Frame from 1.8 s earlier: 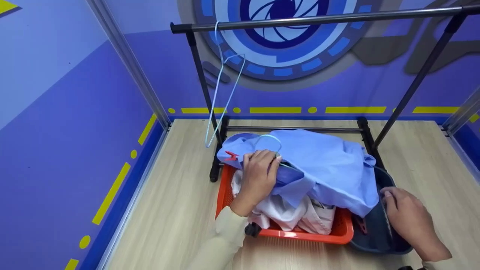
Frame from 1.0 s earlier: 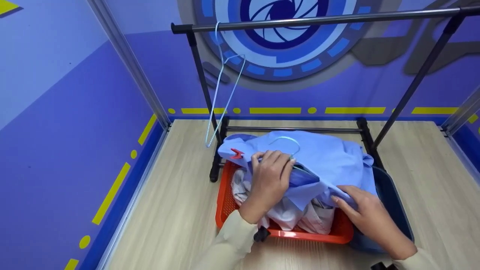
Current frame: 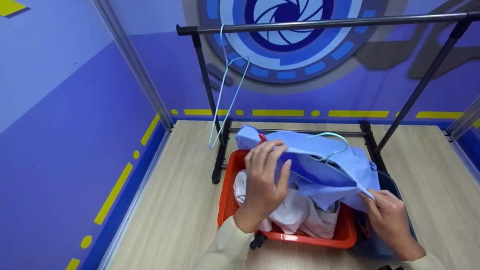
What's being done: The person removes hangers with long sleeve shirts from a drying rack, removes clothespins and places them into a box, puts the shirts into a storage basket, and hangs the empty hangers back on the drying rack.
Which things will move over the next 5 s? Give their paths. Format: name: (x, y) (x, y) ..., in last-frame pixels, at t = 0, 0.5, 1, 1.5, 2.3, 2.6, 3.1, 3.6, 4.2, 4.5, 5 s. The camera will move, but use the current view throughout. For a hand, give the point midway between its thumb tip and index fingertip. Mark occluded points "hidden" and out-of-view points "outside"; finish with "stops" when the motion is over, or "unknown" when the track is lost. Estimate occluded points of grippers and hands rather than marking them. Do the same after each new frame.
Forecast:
light blue long sleeve shirt: (315, 165) (318, 164) (319, 167) (320, 172) (314, 179) (314, 180) (314, 182) (315, 185) stops
turquoise wire hanger: (322, 162) (331, 162) (341, 169) (349, 172) (340, 174) (337, 175) (337, 180) (343, 182) (351, 179) stops
red clothespin: (263, 138) (270, 134) (271, 141) (281, 145) (283, 150) (286, 150) (293, 156) (303, 161) (311, 165) stops
left hand: (291, 157) (267, 144) (263, 142) (260, 147) (260, 155) (263, 156) (272, 162) (280, 167) (287, 170) stops
right hand: (363, 197) (374, 195) (382, 201) (394, 204) (373, 204) (364, 199) (384, 188) (364, 176) (325, 167) (318, 167) (318, 173)

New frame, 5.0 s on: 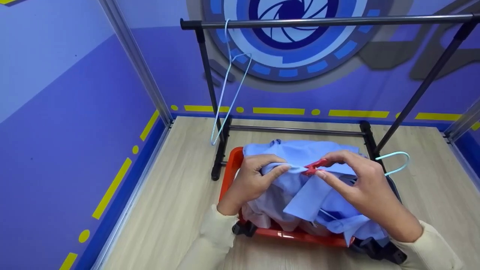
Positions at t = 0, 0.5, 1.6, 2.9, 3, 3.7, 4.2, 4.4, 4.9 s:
light blue long sleeve shirt: (313, 184) (313, 184) (312, 181) (312, 160) (312, 158) (309, 148) (307, 145) (309, 147) (310, 151)
turquoise wire hanger: (352, 181) (352, 181) (334, 186) (316, 145) (315, 142) (304, 128) (300, 124) (303, 128) (307, 132)
red clothespin: (316, 167) (317, 168) (336, 166) (363, 176) (366, 178) (370, 207) (369, 229) (373, 233) (379, 227)
left hand: (291, 170) (289, 171) (277, 182) (259, 165) (257, 165) (250, 161) (247, 160) (249, 161) (251, 162)
right hand: (321, 172) (326, 172) (347, 170) (369, 179) (372, 181) (367, 203) (367, 220) (370, 224) (373, 198)

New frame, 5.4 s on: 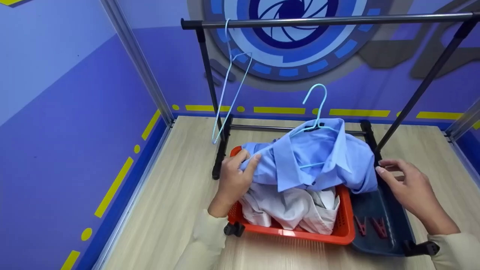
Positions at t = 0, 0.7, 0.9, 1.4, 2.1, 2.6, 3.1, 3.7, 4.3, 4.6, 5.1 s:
light blue long sleeve shirt: (311, 157) (311, 170) (310, 171) (308, 171) (310, 169) (308, 172) (310, 176) (310, 171) (308, 172) (306, 174) (305, 178)
turquoise wire hanger: (313, 140) (332, 172) (335, 176) (338, 178) (345, 175) (343, 177) (344, 179) (342, 177) (340, 175) (335, 167) (336, 147)
left hand: (256, 165) (271, 178) (275, 181) (275, 178) (264, 176) (283, 174) (283, 178) (268, 173) (277, 174) (281, 180) (284, 187)
right hand: (381, 168) (362, 142) (355, 147) (359, 157) (379, 159) (359, 161) (364, 168) (386, 170) (381, 163) (377, 152) (409, 131)

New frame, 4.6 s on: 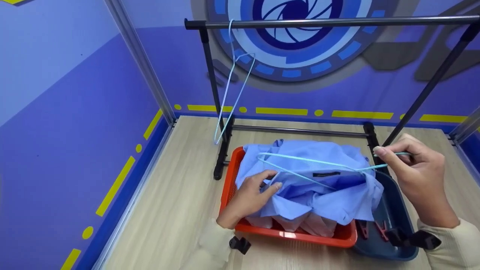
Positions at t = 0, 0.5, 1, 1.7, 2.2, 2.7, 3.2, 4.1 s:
turquoise wire hanger: (337, 170) (340, 149) (367, 125) (344, 145) (335, 139) (337, 121) (357, 124) (363, 108)
left hand: (283, 182) (286, 189) (291, 186) (303, 188) (293, 177) (305, 174) (320, 177) (320, 187)
right hand: (381, 155) (414, 134) (449, 124) (415, 145) (402, 141) (339, 156) (321, 161) (360, 149)

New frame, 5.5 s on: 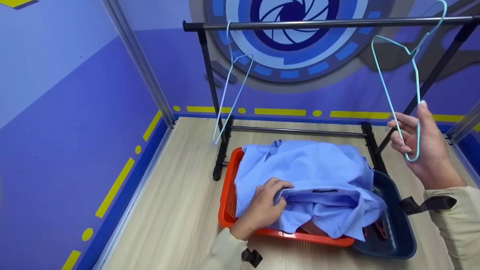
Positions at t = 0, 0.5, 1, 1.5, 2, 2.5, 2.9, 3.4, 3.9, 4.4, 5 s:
light blue long sleeve shirt: (310, 184) (309, 185) (308, 185) (308, 186) (309, 187) (309, 187) (309, 188) (308, 182) (306, 177) stops
turquoise wire hanger: (401, 80) (396, 83) (395, 83) (390, 88) (396, 89) stops
left hand: (292, 195) (290, 196) (288, 197) (288, 197) (287, 193) (285, 206) (287, 215) (284, 200) (291, 194) (307, 193) (312, 189)
right hand: (406, 115) (400, 115) (400, 119) (406, 130) (395, 154) (357, 197) (352, 213) (351, 204) (338, 192) (314, 188) (323, 186)

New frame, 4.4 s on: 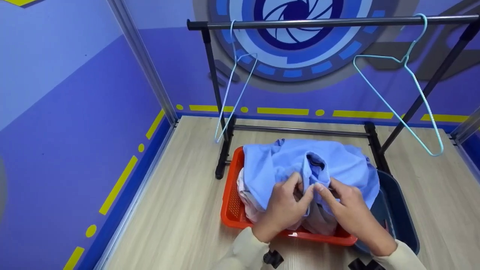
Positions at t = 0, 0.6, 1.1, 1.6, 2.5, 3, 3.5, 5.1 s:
light blue long sleeve shirt: (310, 171) (310, 171) (309, 169) (308, 168) (296, 160) hidden hidden (303, 165)
left hand: (310, 192) (315, 188) (311, 179) (306, 183) (265, 163) unknown
right hand: (317, 187) (325, 185) (313, 195) (315, 197) (341, 210) (340, 210) (326, 191) (318, 181)

